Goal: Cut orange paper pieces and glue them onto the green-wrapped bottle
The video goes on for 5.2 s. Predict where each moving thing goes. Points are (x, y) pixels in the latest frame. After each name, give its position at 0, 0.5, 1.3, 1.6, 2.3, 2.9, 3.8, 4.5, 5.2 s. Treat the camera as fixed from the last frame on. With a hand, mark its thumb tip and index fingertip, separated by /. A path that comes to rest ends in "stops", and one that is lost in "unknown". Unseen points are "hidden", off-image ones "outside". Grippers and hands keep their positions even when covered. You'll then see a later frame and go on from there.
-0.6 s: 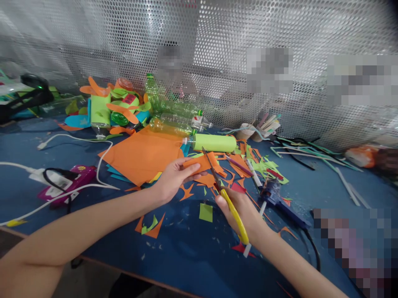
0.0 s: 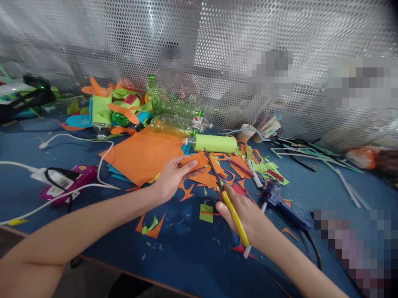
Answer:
yellow-handled scissors: (226, 196) (233, 185) (232, 180) stops
small orange paper rectangle: (197, 161) (196, 171) (212, 187) (211, 206) (212, 203) stops
left hand: (199, 162)/(200, 160) (200, 171)/(198, 170) (204, 191)/(207, 185) (203, 186)/(204, 181) (208, 206)/(206, 209) (207, 204)/(209, 208) (205, 205)/(204, 206) (208, 203)/(208, 205) (210, 202)/(207, 205)
right hand: (214, 201)/(217, 192) (237, 187)/(246, 190) (225, 189)/(222, 189) (222, 204)/(217, 199) (215, 206)/(215, 205) (216, 206)/(215, 207) (218, 206)/(219, 209) (219, 206)/(217, 209) (218, 204)/(221, 208)

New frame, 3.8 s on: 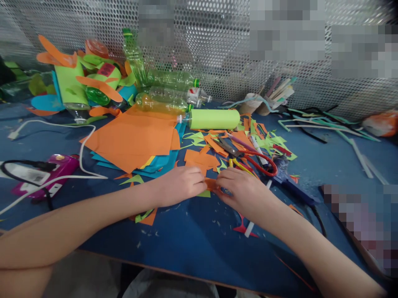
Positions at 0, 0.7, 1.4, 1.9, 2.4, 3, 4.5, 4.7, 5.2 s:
right hand: (217, 189)/(218, 191) (218, 188)/(217, 191) (217, 186)/(220, 191) (219, 187)/(217, 190) (215, 188)/(213, 190) (215, 188)/(216, 190) (218, 196)/(213, 200) (217, 196)/(217, 195) (221, 193)/(217, 196)

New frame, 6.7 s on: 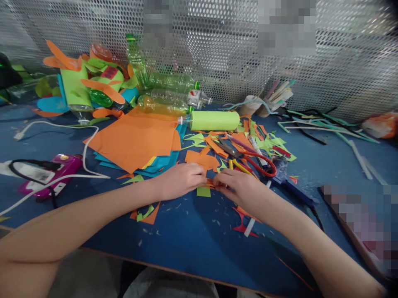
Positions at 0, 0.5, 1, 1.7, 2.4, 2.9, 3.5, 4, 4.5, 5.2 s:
small orange paper rectangle: (210, 182) (210, 181) (209, 181) (210, 181) (209, 180) (209, 180) (208, 180) (208, 180) (209, 175) (207, 168)
left hand: (204, 184)/(202, 184) (203, 183)/(204, 184) (202, 183)/(203, 181) (203, 183)/(204, 183) (202, 181)/(204, 181) (201, 180)/(206, 180) (205, 179)/(205, 181) (205, 180)/(204, 179) (205, 175)/(208, 174) (208, 169)/(211, 171)
right hand: (219, 185)/(216, 189) (220, 184)/(216, 187) (219, 183)/(215, 187) (220, 184)/(215, 187) (219, 182)/(214, 185) (220, 181)/(215, 184) (219, 181)/(216, 184) (218, 177)/(215, 181) (216, 179)/(213, 177) (210, 176)/(207, 179)

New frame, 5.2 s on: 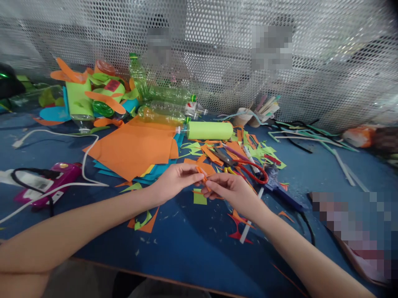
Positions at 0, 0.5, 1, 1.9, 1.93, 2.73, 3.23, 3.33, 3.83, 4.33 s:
small orange paper rectangle: (203, 175) (203, 176) (202, 175) (204, 187) (204, 187) (204, 185) (192, 162) (190, 161) (193, 164) (194, 166)
blue hot glue gun: (275, 185) (275, 185) (275, 185) hidden hidden (270, 180) (258, 168) (254, 164) (233, 177) (234, 177)
red-handled scissors: (245, 166) (245, 166) (245, 166) (242, 167) (241, 167) (234, 177) stops
left hand: (204, 176)/(207, 179) (204, 179)/(207, 181) (204, 177)/(204, 177) (206, 183)/(207, 187) (206, 183)/(206, 186) (204, 181)/(205, 184) (194, 160)/(193, 160) (192, 159)/(191, 158) (194, 164)/(195, 161) (195, 166)/(194, 159)
right hand: (206, 183)/(204, 186) (205, 186)/(206, 189) (204, 188)/(204, 186) (241, 172)/(249, 170) (242, 172)/(250, 172) (280, 193)/(275, 188) unknown

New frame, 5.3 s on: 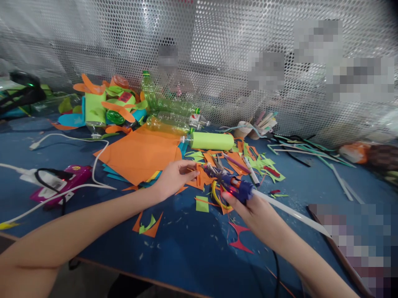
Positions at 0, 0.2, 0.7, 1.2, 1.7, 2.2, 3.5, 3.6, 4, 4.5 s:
small orange paper rectangle: (198, 175) (198, 171) (200, 175) (196, 168) (193, 163) (189, 162) (207, 183) (207, 183) (210, 184) (214, 184)
blue hot glue gun: (235, 186) (234, 188) (236, 185) (232, 189) (230, 189) (259, 179) (271, 187) stops
left hand: (199, 173)/(201, 168) (198, 171)/(200, 166) (200, 174)/(202, 169) (198, 168)/(198, 164) (195, 163)/(195, 159) (191, 160)/(190, 157) (207, 182)/(207, 177) (207, 183)/(206, 178) (207, 185)/(205, 181) (209, 187)/(207, 184)
right hand: (224, 193)/(222, 187) (224, 194)/(222, 188) (224, 192)/(223, 187) (226, 201)/(220, 197) (229, 207)/(218, 200) (251, 191)/(256, 183) (207, 198)/(208, 193) (207, 197)/(208, 195) (217, 190)/(217, 188) (221, 190)/(220, 186)

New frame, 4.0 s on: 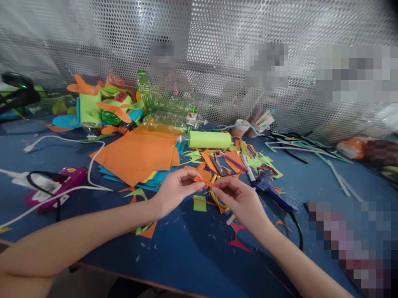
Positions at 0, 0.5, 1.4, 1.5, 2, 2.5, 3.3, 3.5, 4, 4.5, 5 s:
small orange paper rectangle: (206, 183) (210, 183) (212, 183) (212, 184) (210, 185) (209, 192) (207, 188) (208, 184) (212, 184) (210, 182) (222, 176)
left hand: (203, 184)/(202, 181) (205, 186)/(203, 184) (204, 185)/(204, 185) (205, 185)/(205, 186) (205, 186)/(205, 185) (206, 193)/(209, 194) (205, 187)/(207, 187) (203, 182)/(204, 183) (199, 175)/(200, 175) (200, 178)/(204, 179) (189, 167)/(193, 165)
right hand: (214, 189)/(214, 187) (218, 189)/(216, 185) (220, 188)/(218, 184) (219, 189)/(215, 184) (219, 191)/(215, 187) (215, 196)/(210, 193) (216, 191)/(211, 190) (218, 189)/(213, 188) (218, 188)/(213, 184) (218, 187)/(215, 183) (227, 181)/(224, 177)

